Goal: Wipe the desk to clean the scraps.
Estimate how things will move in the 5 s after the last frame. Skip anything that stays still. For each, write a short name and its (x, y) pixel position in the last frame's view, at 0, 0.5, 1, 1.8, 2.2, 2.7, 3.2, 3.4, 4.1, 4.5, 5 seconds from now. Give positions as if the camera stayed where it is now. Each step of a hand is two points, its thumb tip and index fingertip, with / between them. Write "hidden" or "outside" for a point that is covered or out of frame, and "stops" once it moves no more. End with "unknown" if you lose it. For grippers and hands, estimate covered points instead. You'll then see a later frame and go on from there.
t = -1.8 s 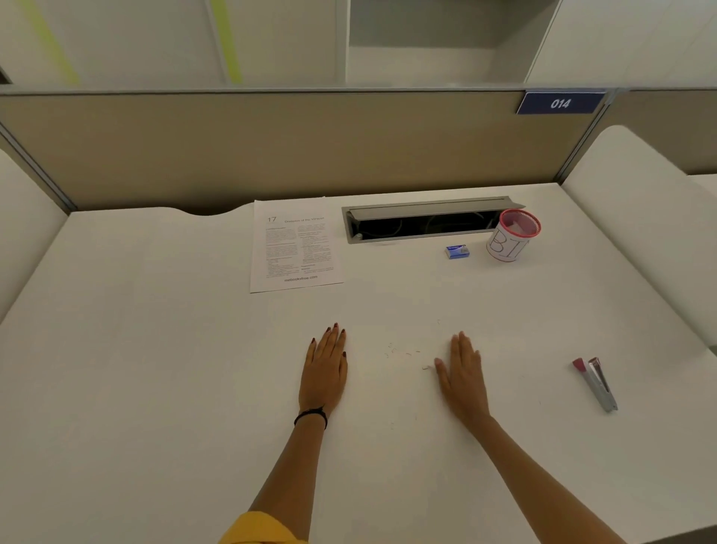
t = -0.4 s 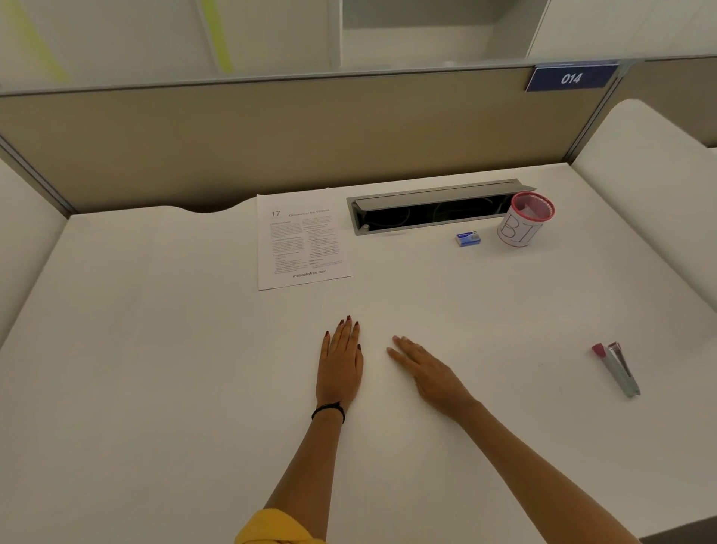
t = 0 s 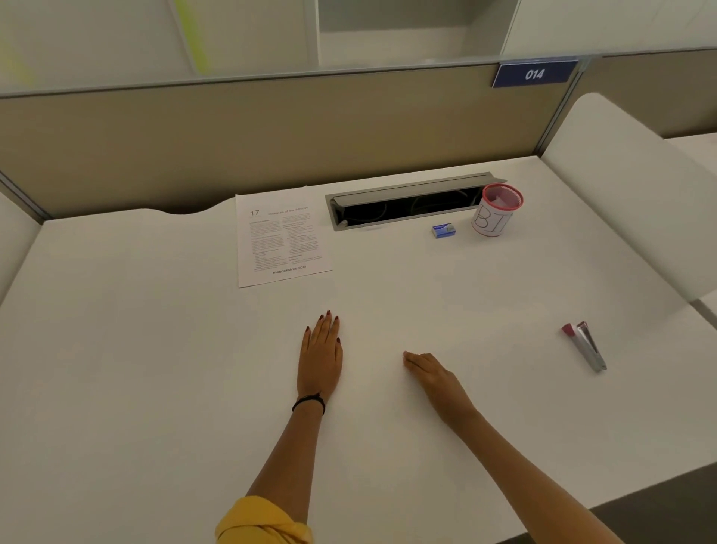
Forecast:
left hand: (336, 339)/(334, 318) (338, 338)/(334, 319) (353, 328)/(353, 308) (357, 304)/(357, 285) (351, 309)/(349, 289) (349, 329)/(343, 309) (341, 348)/(338, 324) stops
right hand: (412, 371)/(400, 354) (439, 384)/(426, 374) (457, 310)/(450, 311) (504, 189)/(505, 187) (515, 211)/(506, 203) (454, 308)/(448, 291) (384, 387)/(378, 353) (375, 404)/(363, 381) (531, 352)/(548, 335) (423, 370)/(429, 354) (449, 389)/(467, 362)

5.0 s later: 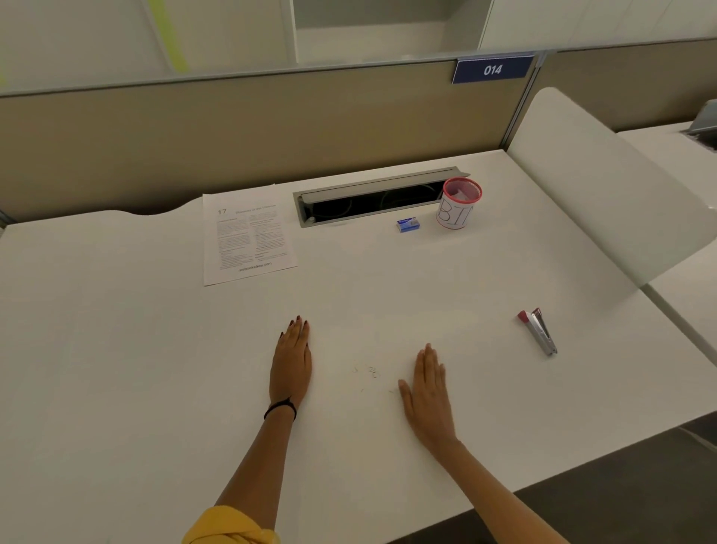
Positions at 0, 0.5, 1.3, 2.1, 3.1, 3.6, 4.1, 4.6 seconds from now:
tiny scraps: (372, 372) (372, 372) hidden (363, 369) hidden hidden (402, 318) (402, 318)
left hand: (301, 345)/(301, 320) (302, 349)/(302, 324) (301, 358)/(302, 333) (308, 340)/(307, 319) (312, 316)/(312, 293) (315, 313)/(316, 292) (333, 297)/(336, 278) (332, 295)/(334, 277)
right hand: (402, 377)/(423, 351) (349, 406)/(378, 377) (366, 407)/(357, 383) (397, 386)/(378, 375) (377, 382)/(368, 375) (400, 366)/(388, 353) (447, 231)/(446, 225) (464, 182)/(462, 182)

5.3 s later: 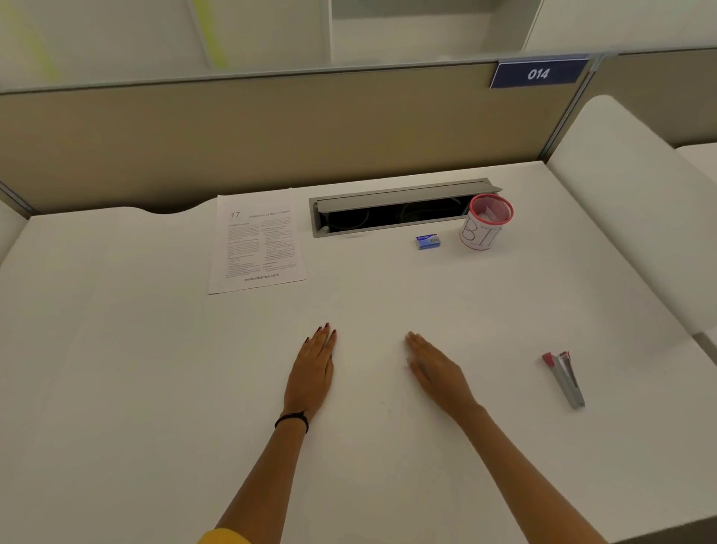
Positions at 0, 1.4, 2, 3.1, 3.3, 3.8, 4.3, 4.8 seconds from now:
left hand: (326, 354)/(330, 329) (325, 380)/(329, 351) (325, 381)/(328, 352) (324, 380)/(327, 351) (324, 380)/(327, 352) (333, 375)/(337, 347) (343, 348)/(346, 324) (343, 316)/(347, 295)
right hand: (408, 357)/(409, 335) (414, 403)/(400, 387) (393, 465)/(379, 443) (401, 458)/(392, 458) (401, 478)/(388, 467) (443, 388)/(432, 389) (510, 275)/(506, 270) (508, 215)/(505, 213)

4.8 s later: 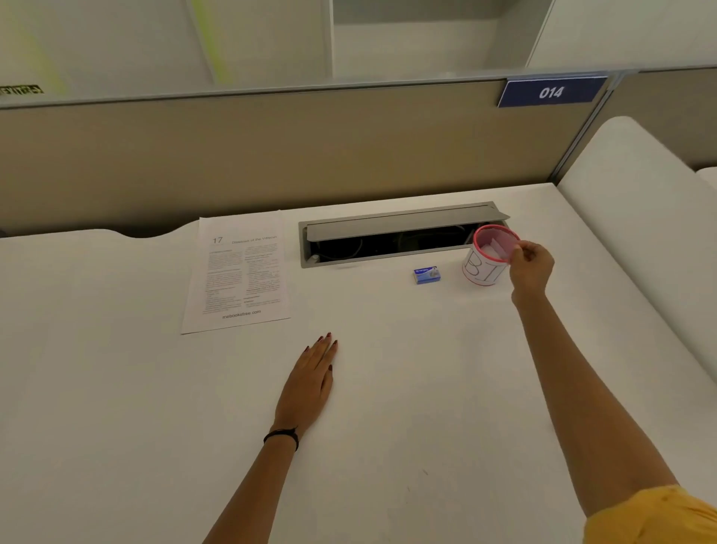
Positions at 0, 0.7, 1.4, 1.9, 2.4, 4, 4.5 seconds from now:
tiny scraps: (423, 473) (423, 473) (423, 473) (423, 473) (423, 473) outside (561, 405)
left hand: (328, 365)/(334, 339) (323, 386)/(326, 356) (322, 425)/(319, 390) (325, 436)/(328, 403) (428, 514)/(434, 470) outside (383, 386)/(382, 358)
right hand: (516, 251)/(512, 248) (480, 284)/(476, 281) (393, 511)/(393, 454) outside/(370, 508) outside outside (601, 402)/(601, 368)

